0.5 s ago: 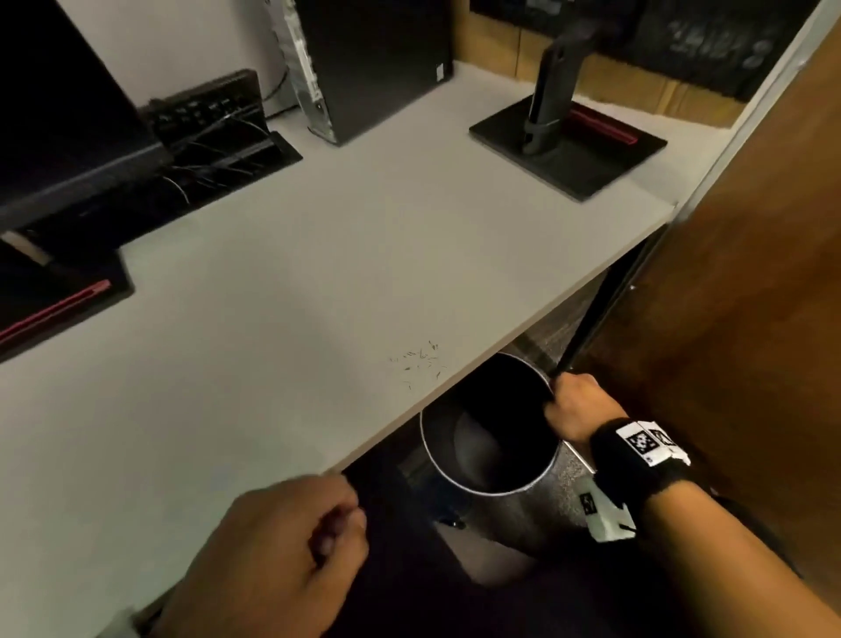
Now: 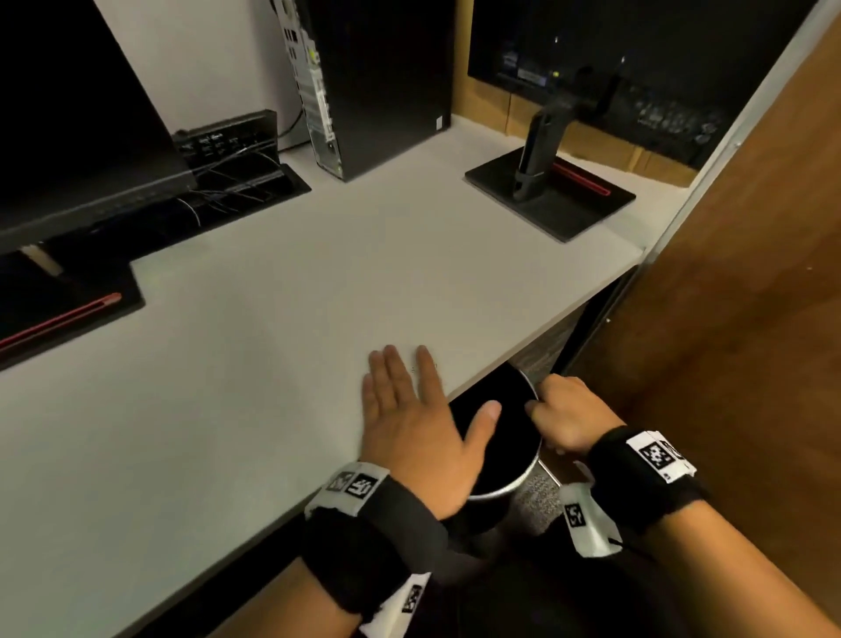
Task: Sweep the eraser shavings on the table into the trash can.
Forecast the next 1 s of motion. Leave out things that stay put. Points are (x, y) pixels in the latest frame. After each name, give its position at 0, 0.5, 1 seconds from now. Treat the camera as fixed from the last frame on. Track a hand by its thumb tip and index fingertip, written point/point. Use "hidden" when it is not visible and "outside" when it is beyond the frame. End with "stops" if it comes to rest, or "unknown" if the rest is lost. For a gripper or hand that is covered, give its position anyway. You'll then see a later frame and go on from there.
black trash can with silver rim: (497, 439) (503, 424) (514, 443)
left hand: (488, 400)/(418, 342) (525, 429)/(480, 358) (515, 397)/(476, 338)

